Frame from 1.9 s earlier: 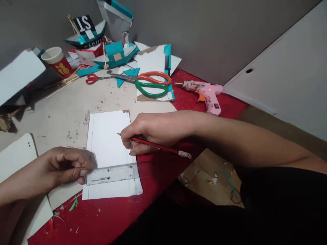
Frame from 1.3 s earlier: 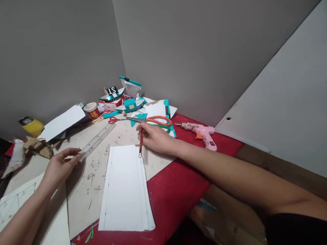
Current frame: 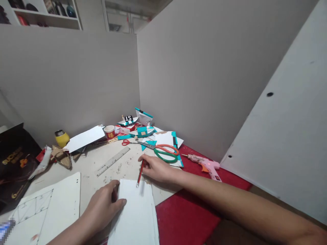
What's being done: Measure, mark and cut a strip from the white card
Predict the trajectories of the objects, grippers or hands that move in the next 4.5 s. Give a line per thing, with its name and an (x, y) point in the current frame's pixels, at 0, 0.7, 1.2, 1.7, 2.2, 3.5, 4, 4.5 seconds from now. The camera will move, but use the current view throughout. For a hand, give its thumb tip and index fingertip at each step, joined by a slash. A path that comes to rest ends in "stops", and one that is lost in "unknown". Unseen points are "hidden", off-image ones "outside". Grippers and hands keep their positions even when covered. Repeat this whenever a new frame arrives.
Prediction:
white card: (134, 212) (134, 234) (133, 196) (115, 167) (108, 162) (68, 151) (75, 137) (88, 143)
red pencil: (141, 172) (132, 156) stops
large scissors with green and orange handles: (157, 149) (157, 149) (157, 149) (157, 149) (157, 143) (135, 169) (133, 175) (135, 176)
left hand: (122, 200)/(122, 190) (126, 199)/(123, 191) (129, 202)/(134, 196) (116, 175)/(120, 170) (109, 167)/(112, 163) (94, 162)/(99, 165) (103, 151)/(109, 155) (110, 155)/(115, 162)
right hand: (140, 169)/(139, 163) (145, 211)/(144, 189) (140, 150)/(142, 156) (162, 154)/(162, 151) (144, 153)/(148, 154) (131, 176)/(130, 179) (132, 193)/(127, 188) (133, 190)/(129, 188)

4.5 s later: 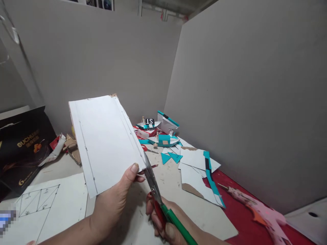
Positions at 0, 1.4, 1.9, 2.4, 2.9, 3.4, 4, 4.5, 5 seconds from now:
white card: (106, 143) (108, 145) (108, 146) (108, 146) (115, 140) (120, 134) (118, 136) (121, 137) (125, 140)
large scissors with green and orange handles: (160, 202) (161, 205) (160, 204) (160, 206) (162, 197) (165, 189) stops
left hand: (134, 167)/(137, 177) (136, 166)/(139, 174) (136, 167)/(139, 175) (136, 167)/(139, 176) (144, 181)/(144, 172) (119, 145)/(121, 140) (121, 147)/(122, 139) (123, 150)/(124, 144) (126, 153)/(127, 147)
right hand: (162, 229)/(148, 214) (163, 222)/(160, 225) (158, 216)/(157, 228) (158, 215)/(153, 231) (161, 207)/(158, 224) (163, 195)/(162, 213) (163, 201)/(157, 208) (164, 199)/(161, 214) (164, 195)/(159, 207)

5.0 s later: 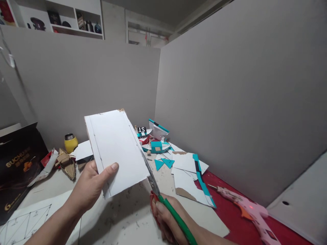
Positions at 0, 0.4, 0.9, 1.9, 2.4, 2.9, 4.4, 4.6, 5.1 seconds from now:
white card: (117, 151) (117, 152) (117, 152) (121, 156) (124, 159) (125, 160) (120, 172) (121, 173) (122, 175)
large scissors with green and orange handles: (158, 194) (159, 194) (158, 194) (159, 194) (160, 192) (162, 193) (158, 197) (159, 198) (163, 200)
left hand: (117, 164)/(119, 157) (118, 165)/(120, 159) (119, 165)/(121, 158) (121, 168)/(123, 160) (124, 170)/(127, 164) (125, 172)/(128, 165) (118, 164)/(114, 151) (119, 164)/(115, 151) (122, 164)/(117, 153)
right hand: (155, 201)/(153, 216) (155, 201)/(158, 228) (155, 201)/(157, 227) (155, 199)/(158, 228) (157, 197)/(158, 216) (158, 199)/(159, 218) (154, 205)/(157, 222) (158, 204)/(151, 219) (153, 204)/(151, 219)

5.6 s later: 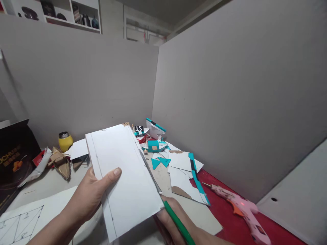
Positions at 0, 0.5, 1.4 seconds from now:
left hand: (123, 167)/(117, 155) (122, 166)/(118, 156) (113, 164)/(117, 162)
right hand: (150, 207)/(147, 222) (148, 206)/(147, 215) (151, 202)/(157, 220)

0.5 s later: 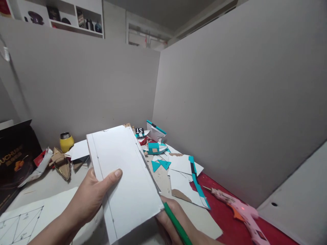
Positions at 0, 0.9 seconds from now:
left hand: (123, 168)/(119, 157) (114, 165)/(118, 163)
right hand: (148, 208)/(147, 217) (152, 204)/(157, 222)

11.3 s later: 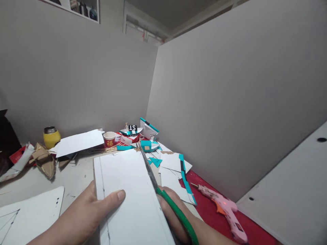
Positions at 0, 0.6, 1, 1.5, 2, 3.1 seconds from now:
white card: (131, 206) (127, 208) (134, 212) (136, 209) outside (128, 241)
large scissors with green and orange handles: (158, 189) (165, 172) (162, 179) (160, 178) (151, 200) (147, 205)
left hand: (127, 190)/(125, 177) (124, 184)/(122, 170) (133, 189)/(130, 177) (130, 184)/(125, 172) (126, 198)/(128, 200) (115, 181)/(101, 194)
right hand: (151, 194)/(152, 211) (160, 172)/(157, 187) (151, 191)/(153, 195) (152, 194)/(160, 197) (152, 227)/(159, 221) (153, 222)/(152, 230)

